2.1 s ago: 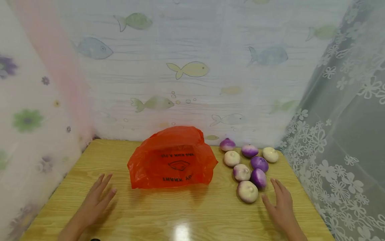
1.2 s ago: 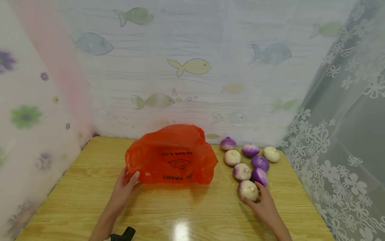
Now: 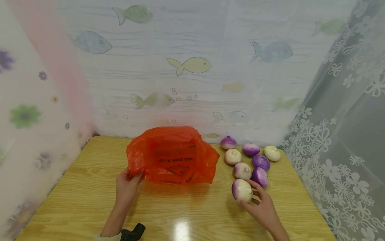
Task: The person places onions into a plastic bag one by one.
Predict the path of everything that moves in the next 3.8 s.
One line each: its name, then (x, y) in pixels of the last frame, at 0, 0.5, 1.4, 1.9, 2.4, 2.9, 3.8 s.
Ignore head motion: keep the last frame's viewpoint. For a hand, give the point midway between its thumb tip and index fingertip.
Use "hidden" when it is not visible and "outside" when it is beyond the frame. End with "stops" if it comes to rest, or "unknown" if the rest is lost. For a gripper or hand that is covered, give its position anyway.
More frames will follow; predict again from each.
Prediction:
red plastic bag: (173, 155) (175, 153) (179, 151) (180, 151) (182, 153) (180, 152) (183, 151)
white onion with purple patch: (242, 191) (226, 192) (203, 181) (190, 172) (173, 150) (167, 143) (171, 146)
left hand: (141, 166) (143, 163) (147, 165) (149, 167) (150, 168) stops
right hand: (239, 189) (224, 191) (201, 181) (188, 171) (169, 149) (163, 142) (163, 148)

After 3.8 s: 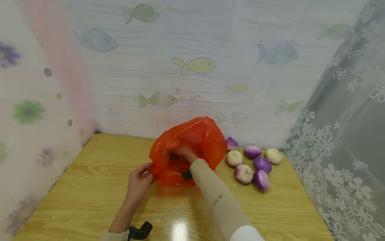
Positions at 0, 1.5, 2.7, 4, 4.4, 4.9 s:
right hand: (165, 148) (199, 136) (264, 172) (261, 183) (261, 184) (258, 185)

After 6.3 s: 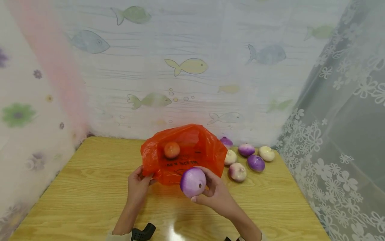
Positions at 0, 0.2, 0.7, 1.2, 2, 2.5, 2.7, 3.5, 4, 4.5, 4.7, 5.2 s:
light purple onion: (193, 183) (187, 171) (178, 149) (178, 141) (185, 142) (184, 145) (184, 145) (184, 147) stops
right hand: (191, 181) (184, 170) (176, 148) (176, 139) (183, 141) (181, 144) (180, 144) (180, 148) (195, 141) (236, 140) (238, 151) (241, 162)

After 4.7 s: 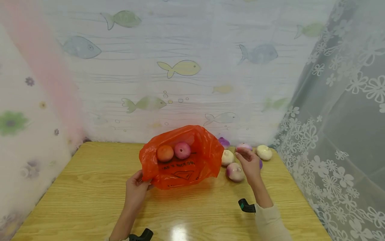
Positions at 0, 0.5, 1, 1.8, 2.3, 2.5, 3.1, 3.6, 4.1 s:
white onion with pink blush: (235, 172) (235, 172) (235, 172) (233, 172) (234, 173) (234, 175) (230, 183) (214, 196) (189, 184)
right hand: (235, 151) (238, 162) (237, 168) (234, 171) (236, 173) (236, 174) (231, 181) (214, 194) (191, 182)

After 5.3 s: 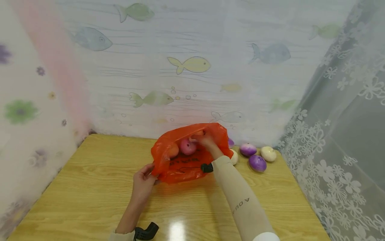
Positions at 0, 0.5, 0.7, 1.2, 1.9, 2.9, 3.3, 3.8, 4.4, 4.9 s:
white onion with pink blush: (198, 136) hidden hidden hidden (200, 146) (203, 147) stops

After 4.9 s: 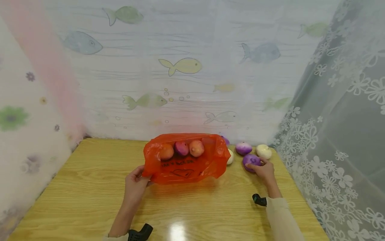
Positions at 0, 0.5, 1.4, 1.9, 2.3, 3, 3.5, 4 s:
deep purple onion: (251, 163) (251, 165) (248, 175) (234, 181) (223, 177) (185, 159) (174, 154) (170, 153)
right hand: (250, 162) (249, 164) (247, 174) (234, 178) (223, 173) (185, 156) (173, 152) (165, 153)

